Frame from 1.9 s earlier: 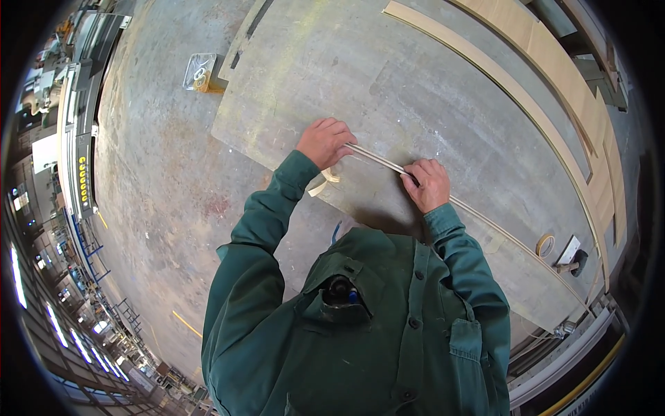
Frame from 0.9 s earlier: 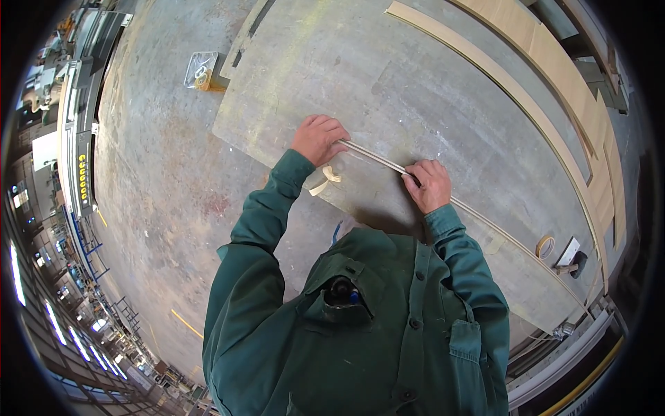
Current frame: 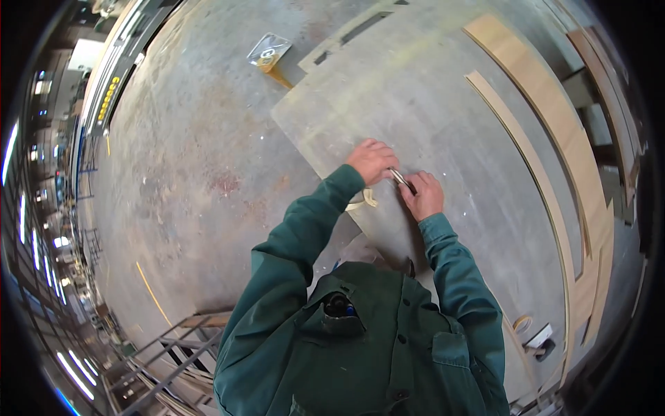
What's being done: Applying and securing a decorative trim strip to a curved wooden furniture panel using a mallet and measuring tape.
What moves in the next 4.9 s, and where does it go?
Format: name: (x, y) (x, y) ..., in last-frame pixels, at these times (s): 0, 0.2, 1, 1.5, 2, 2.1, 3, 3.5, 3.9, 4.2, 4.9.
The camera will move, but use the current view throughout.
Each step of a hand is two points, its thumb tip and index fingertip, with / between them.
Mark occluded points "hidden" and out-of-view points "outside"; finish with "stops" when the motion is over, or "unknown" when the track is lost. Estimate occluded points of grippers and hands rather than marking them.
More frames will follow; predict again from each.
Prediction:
long wooden panel strip with edge trim: (403, 181) (400, 180) (422, 171) (414, 164) (415, 166) (414, 166) (433, 195) (439, 195) (447, 198) (448, 204) (451, 202)
left hand: (391, 176)/(394, 167) (390, 175)/(391, 167) (415, 173)/(422, 163) (409, 160)/(412, 159) (405, 165)/(408, 162) (404, 164)/(407, 162) (415, 183)/(419, 179) (428, 185)/(431, 178) (433, 189)/(437, 186) (434, 189)/(438, 185) (434, 185)/(435, 179)
right hand: (403, 186)/(406, 182) (402, 184)/(404, 180) (417, 177)/(422, 174) (406, 165)/(417, 166) (408, 167)/(416, 168) (411, 167)/(417, 168) (434, 183)/(436, 187) (448, 191)/(452, 194) (449, 196)/(450, 197) (454, 205)/(453, 202) (470, 218)/(467, 202)

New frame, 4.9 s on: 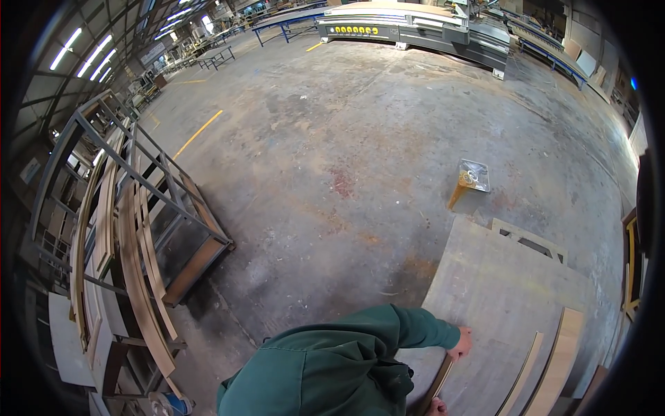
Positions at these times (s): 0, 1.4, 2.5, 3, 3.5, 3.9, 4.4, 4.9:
long wooden panel strip with edge trim: (439, 383) (440, 380) (434, 394) (433, 392) (425, 405) (410, 411) outside outside
left hand: (449, 364)/(453, 362) (469, 325)/(469, 325) (446, 380)/(447, 375) (444, 381)/(445, 376) (437, 393)/(437, 389) (428, 379)/(427, 378) (429, 377)/(430, 373) (432, 373)/(432, 370)
right hand: (431, 403)/(440, 394) (432, 398)/(431, 399) outside (427, 412)/(424, 413) outside outside outside outside

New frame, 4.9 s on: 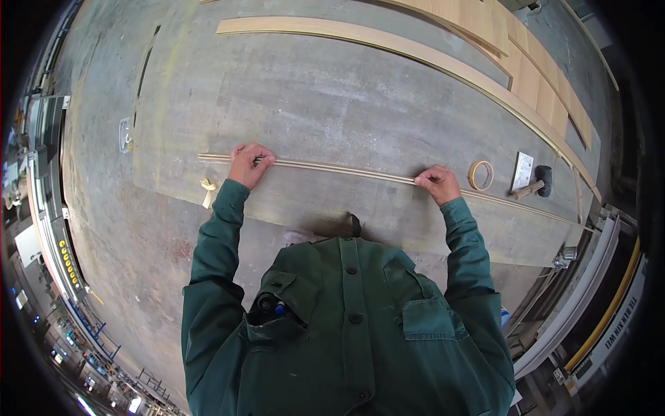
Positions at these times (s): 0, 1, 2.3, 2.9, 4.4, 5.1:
long wooden panel strip with edge trim: (390, 177) (377, 175) (384, 180) (382, 179) (409, 186) (389, 188)
left hand: (272, 160)/(269, 160) (326, 174)/(323, 165) (323, 181)/(319, 173) unknown
right hand: (417, 181)/(421, 180) (388, 184)/(393, 175) (395, 192)/(399, 185) (395, 188)/(400, 180) (456, 200)/(460, 197) (422, 206)/(429, 194)

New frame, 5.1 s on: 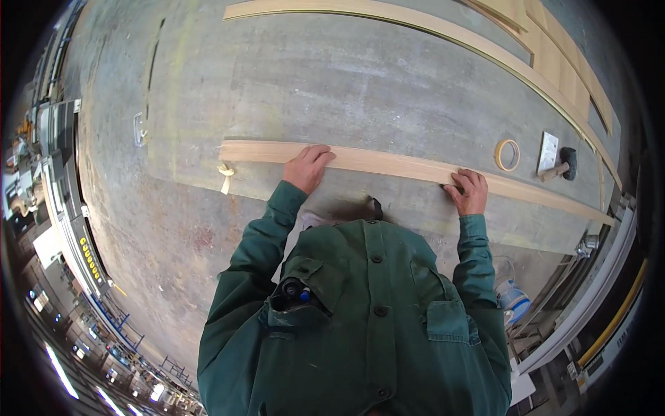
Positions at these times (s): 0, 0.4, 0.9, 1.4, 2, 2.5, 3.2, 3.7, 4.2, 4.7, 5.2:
long wooden panel strip with edge trim: (416, 168) (408, 158) (438, 160) (485, 172) (472, 168) (453, 161) (451, 161) (466, 163) (458, 157) (451, 162) (441, 157)
black rubber mallet with wooden handle: (562, 168) (562, 168) (562, 168) (565, 170) (564, 198) (492, 186) (487, 187) (455, 168) (430, 159) (396, 160) (353, 156)
left hand: (321, 164)/(332, 155) (335, 153)/(339, 146) (360, 153)/(366, 144) (361, 154)/(366, 144) (360, 154)/(365, 145) (368, 153)/(372, 144) (370, 151)/(373, 142) (369, 151)/(373, 142) (287, 141)/(287, 133) (260, 140)/(261, 132) (257, 140)/(259, 132)
right hand: (449, 188)/(456, 175) (459, 172)/(463, 162) (456, 180)/(464, 157) (544, 168)/(555, 171) (542, 196)/(538, 192) (470, 189)/(476, 190) (464, 184)/(470, 188) (438, 178)/(449, 179) (420, 173)/(432, 173) (384, 170)/(398, 173) (348, 167)/(365, 171)

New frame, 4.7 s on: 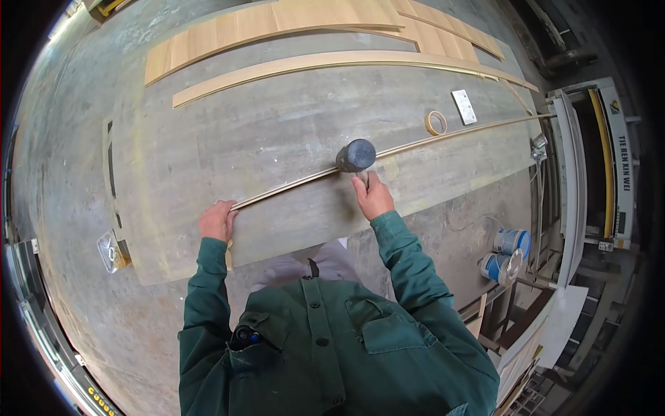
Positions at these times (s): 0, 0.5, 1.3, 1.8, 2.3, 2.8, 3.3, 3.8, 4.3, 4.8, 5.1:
long wooden panel strip with edge trim: (395, 150) (382, 150) (312, 177) (302, 181) (303, 184) (306, 181) (372, 155) (437, 147) (454, 143) (475, 141) (498, 137)
black rubber mallet with wooden handle: (359, 163) (324, 179) (290, 188) (249, 196) (220, 209) (219, 205) (213, 163) stops
left hand: (236, 212)/(234, 205) (233, 214)/(232, 205) (225, 219)/(221, 212) (230, 218)/(225, 211) (230, 219)/(223, 210) (231, 218)/(224, 212) (220, 221)/(215, 215) (277, 189)/(276, 178) (275, 187)/(287, 174) (371, 167)/(379, 151) (447, 157)/(455, 147)
right hand: (352, 180)/(362, 179) (323, 194)/(337, 192) (293, 201)/(304, 193) (259, 211)/(272, 202) (232, 222)/(247, 211) (229, 218)/(245, 208) (303, 214)/(303, 193) (365, 272)/(372, 268) (392, 281)/(395, 279) (431, 250)/(432, 248) (454, 239)/(456, 237)

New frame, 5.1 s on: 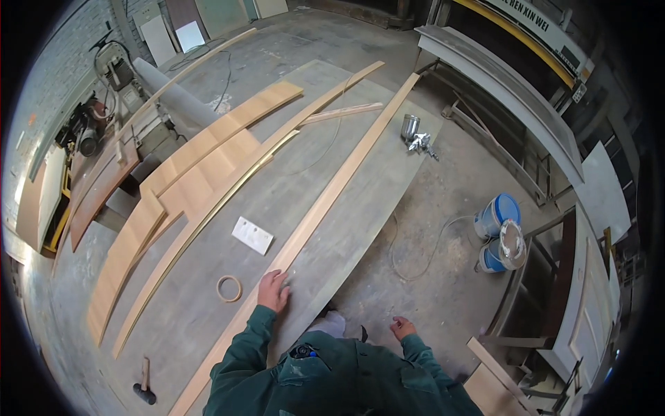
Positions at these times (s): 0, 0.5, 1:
long wooden panel strip with edge trim: (296, 241) (305, 209) (305, 209)
long wooden strip with loose gold trim: (223, 192) (223, 192) (229, 225)
left hand: (286, 289)/(284, 275) (313, 265)/(309, 253) (339, 301)/(328, 295)
right hand: (389, 324)/(393, 317) (374, 197)/(373, 189) (294, 142)/(280, 137)

